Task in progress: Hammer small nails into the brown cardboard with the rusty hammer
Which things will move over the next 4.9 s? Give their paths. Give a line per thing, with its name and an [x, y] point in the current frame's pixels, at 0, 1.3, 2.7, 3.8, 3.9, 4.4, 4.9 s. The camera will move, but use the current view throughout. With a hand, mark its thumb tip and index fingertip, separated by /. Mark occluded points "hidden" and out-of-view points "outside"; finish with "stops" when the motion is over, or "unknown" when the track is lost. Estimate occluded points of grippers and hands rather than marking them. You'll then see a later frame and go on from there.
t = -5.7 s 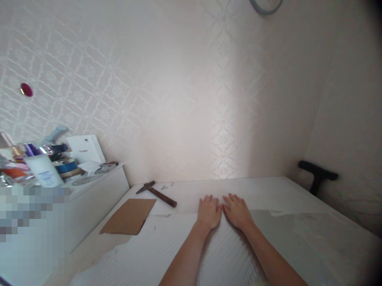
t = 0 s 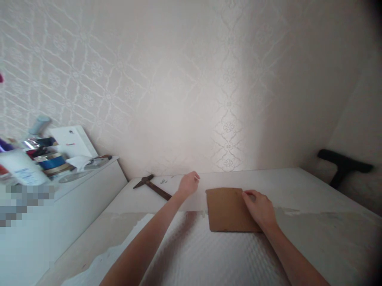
brown cardboard sheet: [230, 210] [230, 210] [230, 210] [230, 210] [230, 210] [230, 210] [236, 219]
rusty hammer: [158, 191] [154, 191] [223, 249] [262, 212] [262, 211] [265, 214] [266, 215]
small metal nail: [199, 179] [227, 206] stops
left hand: [194, 182]/[198, 181] [168, 190]/[160, 184] [234, 238]/[221, 216] [223, 207]/[223, 207] [222, 206]/[223, 207] [223, 203]/[230, 199] [233, 216]/[223, 197]

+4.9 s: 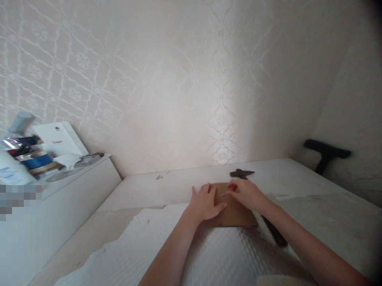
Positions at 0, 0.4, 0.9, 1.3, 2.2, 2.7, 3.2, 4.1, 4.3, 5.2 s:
brown cardboard sheet: [231, 207] [225, 218] stops
rusty hammer: [258, 200] [258, 200] [258, 200] [258, 200] [257, 204] [254, 191] [237, 188] [235, 195] stops
small metal nail: [224, 195] [217, 199] [211, 197] [212, 190] [205, 192] [207, 193] [207, 193] hidden hidden hidden
left hand: [227, 205]/[218, 188] [221, 208]/[219, 197] [208, 196]/[212, 198] [211, 192]/[215, 190] [206, 192]/[209, 191] [205, 194]/[208, 191] [205, 195]/[204, 187] stops
right hand: [231, 190]/[227, 188] [224, 200]/[220, 201] [216, 200]/[214, 200] [214, 189]/[215, 188] [248, 192]/[251, 185] [242, 183]/[239, 174] [238, 194]/[227, 181] [236, 201]/[220, 188] stops

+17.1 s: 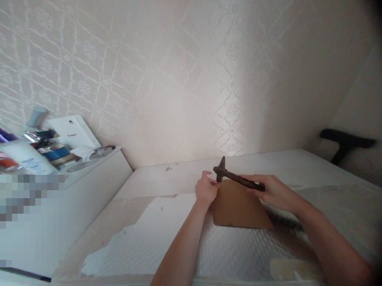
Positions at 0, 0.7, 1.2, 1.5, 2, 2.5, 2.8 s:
left hand: [217, 186]/[212, 174] [216, 186]/[211, 175] [215, 186]/[211, 175] [215, 187]/[211, 174] [213, 190]/[213, 182] stops

